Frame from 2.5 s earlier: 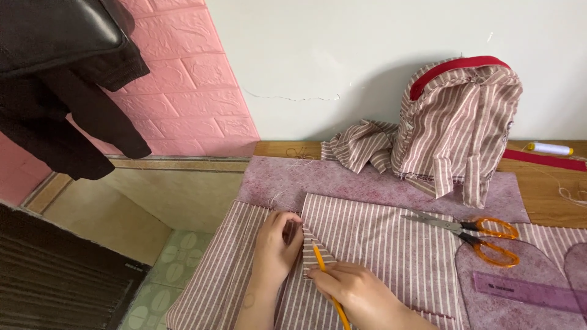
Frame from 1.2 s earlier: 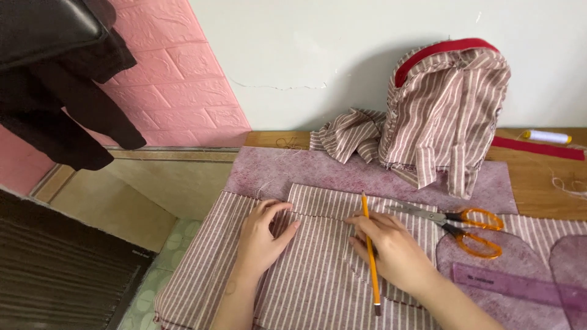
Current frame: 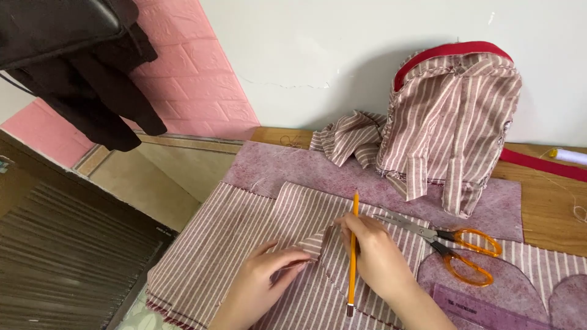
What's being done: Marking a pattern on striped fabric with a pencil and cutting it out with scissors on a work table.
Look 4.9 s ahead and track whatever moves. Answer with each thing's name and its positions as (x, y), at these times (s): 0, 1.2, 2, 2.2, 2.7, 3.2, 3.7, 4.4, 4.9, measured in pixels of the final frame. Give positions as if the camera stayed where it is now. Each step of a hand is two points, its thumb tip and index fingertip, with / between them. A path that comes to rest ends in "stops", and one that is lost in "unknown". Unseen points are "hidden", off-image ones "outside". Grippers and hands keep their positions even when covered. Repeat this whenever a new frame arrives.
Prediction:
orange pencil: (353, 253) (358, 245) (355, 254) (356, 254) (358, 256) (356, 261) (351, 263) stops
flat striped fabric piece: (310, 295) (315, 307) (314, 304) (314, 305) (315, 302) (313, 305) (316, 309) (314, 312) (310, 304)
left hand: (301, 271)/(309, 255) (311, 261)/(323, 240) (315, 257)/(328, 232) (314, 257)/(329, 230) (318, 254)/(329, 228) (318, 255)/(329, 231) (322, 257)/(323, 227) (305, 292)/(298, 247) (277, 295)/(267, 258)
right hand: (351, 237)/(343, 241) (353, 231)/(346, 225) (347, 236)/(346, 239) (346, 237)/(346, 241) (345, 236)/(352, 243) (343, 244)/(345, 250) (341, 247)/(332, 239) (341, 246)/(336, 243) (342, 247)/(338, 247)

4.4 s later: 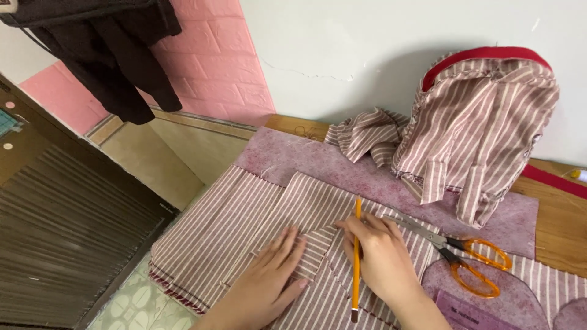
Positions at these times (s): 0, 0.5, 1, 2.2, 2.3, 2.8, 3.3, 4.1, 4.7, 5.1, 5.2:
orange pencil: (357, 258) (356, 259) (358, 256) (363, 255) (362, 255) (361, 256) (360, 255) (360, 258) (362, 258) (405, 244) (405, 244)
flat striped fabric piece: (314, 301) (310, 293) (315, 291) (310, 289) (309, 290) (306, 287) (306, 287) (316, 296) (317, 299) stops
left hand: (307, 280)/(304, 235) (278, 281)/(271, 242) (303, 242)/(294, 232) (277, 290)/(284, 259) (281, 294)/(285, 256) (272, 256)/(273, 234) (275, 258)/(280, 230) (323, 276)/(331, 248) (325, 274)/(331, 247) (332, 254)/(322, 269) (343, 246)/(331, 253)
right hand: (347, 239)/(343, 237) (349, 240)/(345, 240) (347, 241)/(348, 245) (347, 244)/(348, 244) (345, 243)/(351, 248) (341, 243)/(347, 248) (344, 244)/(341, 239) (344, 251)/(333, 224) (337, 245)/(338, 236) (393, 215)/(398, 206) (392, 215)/(398, 211)

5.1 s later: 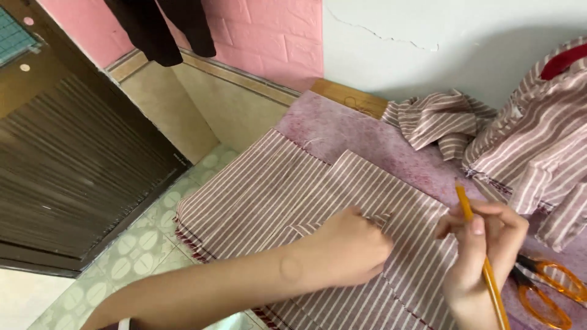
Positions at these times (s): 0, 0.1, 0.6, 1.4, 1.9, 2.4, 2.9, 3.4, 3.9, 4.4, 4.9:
orange pencil: (482, 257) (482, 256) (482, 254) (420, 251) (425, 250) (421, 252) (423, 252) (422, 253) (423, 252) (425, 250) (429, 248)
flat striped fabric piece: (350, 295) (352, 294) (349, 277) (353, 275) stops
left hand: (380, 248)/(365, 261) (393, 241)/(377, 246) (382, 218)/(384, 221) (384, 225)/(397, 195) (382, 227)/(394, 201) (381, 229)/(395, 205) (382, 221)/(395, 204) (383, 220)/(398, 204) (385, 221)/(399, 205) (387, 227)/(396, 210) (383, 220)/(388, 207)
right hand: (476, 221)/(479, 211) (473, 221)/(478, 218) (469, 216)/(462, 209) (397, 229)/(395, 222) (399, 229)/(405, 231) (396, 230)/(400, 231) (398, 228)/(398, 218) (397, 228)/(397, 218) (395, 228)/(397, 218) (397, 231)/(401, 223) (403, 219)/(408, 225)

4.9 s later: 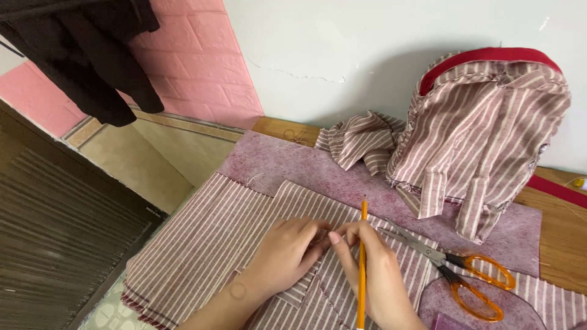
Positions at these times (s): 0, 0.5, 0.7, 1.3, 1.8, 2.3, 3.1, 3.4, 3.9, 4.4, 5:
orange pencil: (362, 265) (394, 261) (392, 255) (384, 244) (370, 255) (361, 259) (348, 267) (362, 259) (352, 267) (352, 268) (359, 262)
flat striped fabric piece: (302, 307) (299, 303) (299, 299) (303, 295) (302, 300) (303, 305) (300, 311) (301, 313) (303, 320) (306, 321) (308, 313)
left hand: (323, 244)/(327, 231) (324, 237)/(321, 230) (327, 241)/(321, 237) (328, 241)/(324, 239) (329, 243)/(327, 240) (287, 263)/(281, 257) (262, 307)/(266, 290) (266, 320)/(276, 306) (269, 321)/(282, 308) outside/(295, 286) (292, 308)/(303, 269)
right hand: (335, 241)/(341, 245) (373, 219)/(369, 233) (362, 221)/(364, 228) (361, 221)/(354, 204) (337, 245)/(356, 245) (339, 253)/(348, 254) (331, 267)/(333, 267) (343, 249)/(347, 254) (332, 265)/(339, 269) (330, 265)/(342, 266) (343, 253)/(347, 261)

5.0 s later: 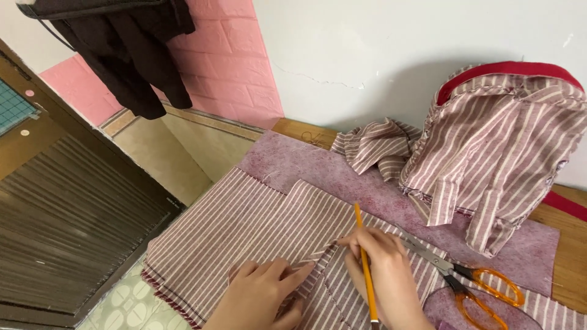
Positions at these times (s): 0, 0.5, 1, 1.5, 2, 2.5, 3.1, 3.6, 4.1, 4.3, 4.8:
orange pencil: (365, 263) (362, 265) (363, 264) (357, 269) (357, 273) (362, 270) (365, 264) (366, 262) (370, 256) (371, 255) (392, 257)
flat striped fabric piece: (312, 308) (313, 307) (315, 308) (316, 307) (303, 308) (301, 314) (306, 305) (308, 303) (300, 288) (302, 281) (312, 277)
left hand: (297, 301)/(310, 266) (311, 287)/(318, 255) (312, 290)/(326, 252) (312, 288)/(325, 253) (255, 305)/(260, 284) (225, 320)/(232, 285) (261, 287)/(252, 248) (257, 295)/(264, 280) (260, 276)/(261, 266) (279, 268)/(287, 247) (311, 243)/(317, 218)
right hand: (351, 253)/(353, 261) (346, 258)/(350, 261) (347, 260)/(351, 263) (348, 267)/(350, 269) (341, 264)/(340, 265) (345, 264)/(350, 266) (346, 260)/(353, 261) (346, 257)/(354, 257) (350, 252)/(358, 256) (348, 253)/(355, 254) (384, 232)/(367, 211)

